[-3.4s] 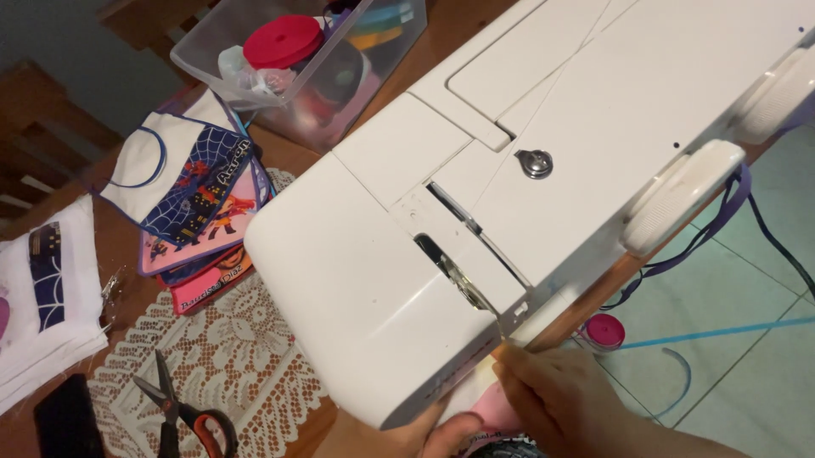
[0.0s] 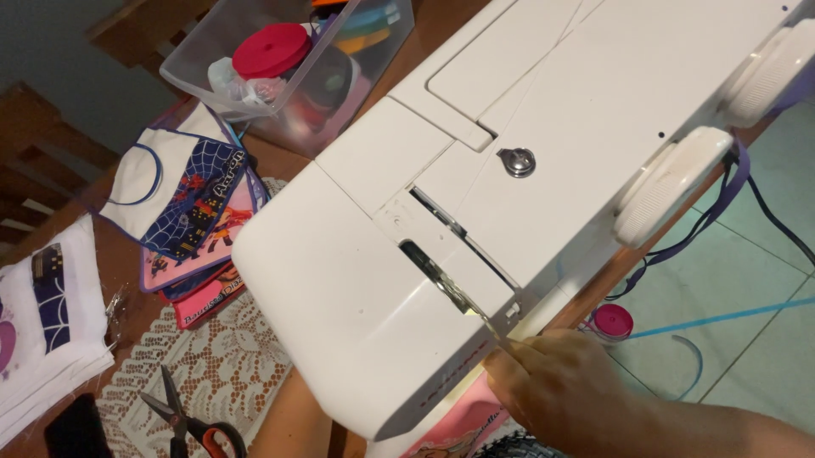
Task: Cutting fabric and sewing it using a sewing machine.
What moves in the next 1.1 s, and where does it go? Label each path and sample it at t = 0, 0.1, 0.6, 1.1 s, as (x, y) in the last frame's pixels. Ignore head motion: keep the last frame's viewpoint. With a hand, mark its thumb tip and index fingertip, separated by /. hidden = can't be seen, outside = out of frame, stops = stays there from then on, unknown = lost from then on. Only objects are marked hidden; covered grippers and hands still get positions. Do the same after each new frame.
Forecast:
pink and white printed fabric piece: (461, 422) (459, 422) (452, 424) (483, 408)
right hand: (503, 360)/(513, 384) (513, 359)/(518, 388) (517, 353)/(520, 386) (496, 373)/(493, 357)

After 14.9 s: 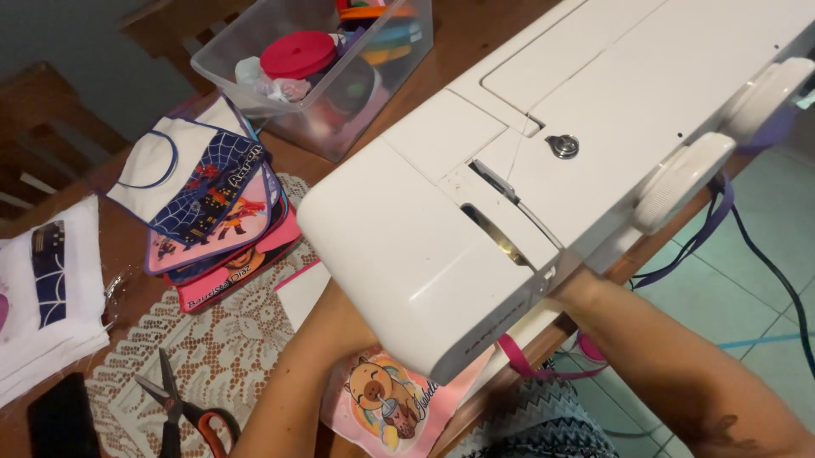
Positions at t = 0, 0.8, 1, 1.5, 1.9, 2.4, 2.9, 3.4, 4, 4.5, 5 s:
pink and white printed fabric piece: hidden (421, 413) (454, 424) outside outside outside outside outside (315, 424) outside outside
black and orange scissors: (181, 407) (181, 407) (181, 407) (181, 407) (181, 407) (181, 407) (176, 415) (165, 407) outside outside outside
pink binding tape: (528, 366) hidden hidden hidden hidden hidden hidden hidden outside outside outside
right hand: (495, 334)/(526, 348) (481, 343)/(489, 337) (499, 396)/(524, 408) outside outside/(381, 449) outside (160, 439)/(198, 407) (190, 428)/(203, 409) outside outside outside

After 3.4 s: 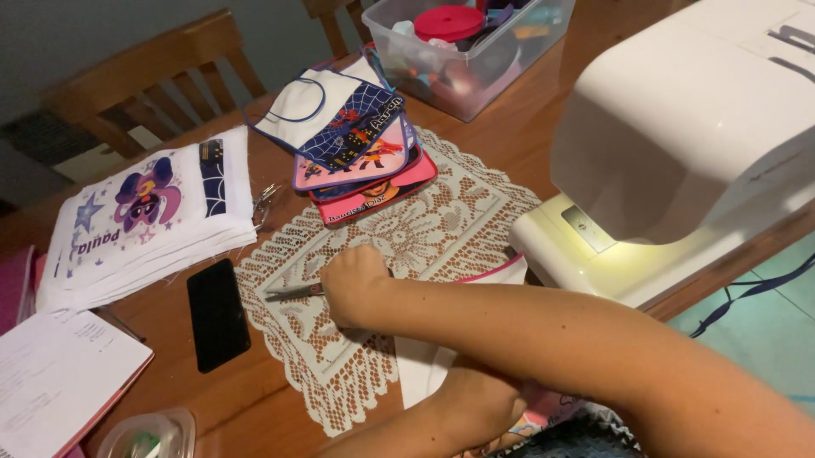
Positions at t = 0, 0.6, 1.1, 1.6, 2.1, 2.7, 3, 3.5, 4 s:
pink and white printed fabric piece: (535, 405) (468, 309) (503, 336) (526, 351) (517, 365) (514, 367) (514, 307) (504, 311) (468, 396)
black and orange scissors: (306, 291) (359, 406) (666, 400) (674, 391) (614, 377) (597, 379) (609, 345) (600, 342) (422, 260)
pink binding tape: hidden (567, 352) (626, 348) (659, 328) (612, 350) (607, 352) (634, 309) hidden hidden
left hand: (519, 392)/(514, 384) (509, 362)/(516, 362) (521, 345)/(519, 343) (529, 345)/(524, 343) (526, 361)/(514, 357) (526, 353)/(503, 362) (569, 353)/(554, 359) (546, 352)/(549, 336) (467, 306)/(469, 299)
right hand: (341, 302)/(348, 292) (408, 397)/(405, 384) (700, 449)/(705, 433) (718, 434)/(718, 424) (667, 416)/(671, 411) (640, 416)/(651, 414) (629, 385)/(648, 371) (592, 348)/(612, 355) (465, 285)/(474, 274)

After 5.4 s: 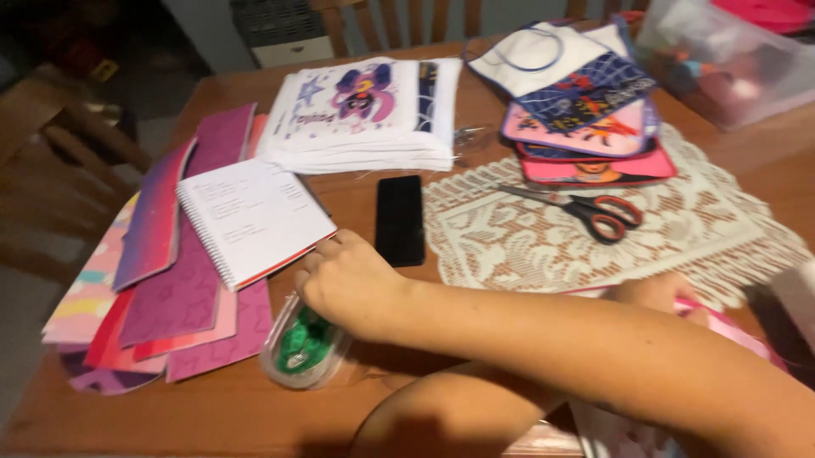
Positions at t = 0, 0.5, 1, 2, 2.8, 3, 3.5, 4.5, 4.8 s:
pink and white printed fabric piece: (694, 331) (668, 410) (772, 442) (778, 447) outside outside (780, 452) outside outside
pink binding tape: hidden hidden outside (790, 412) outside outside outside outside outside
left hand: (612, 296)/(608, 287) (704, 351)/(700, 345) (778, 407)/(776, 410) (781, 413)/(779, 421) (773, 428)/(772, 428) (782, 434)/(787, 435) (780, 423)/(792, 426) (774, 430)/(775, 437) (770, 422)/(777, 431)
right hand: (314, 286)/(318, 290) outside outside outside outside outside outside outside outside

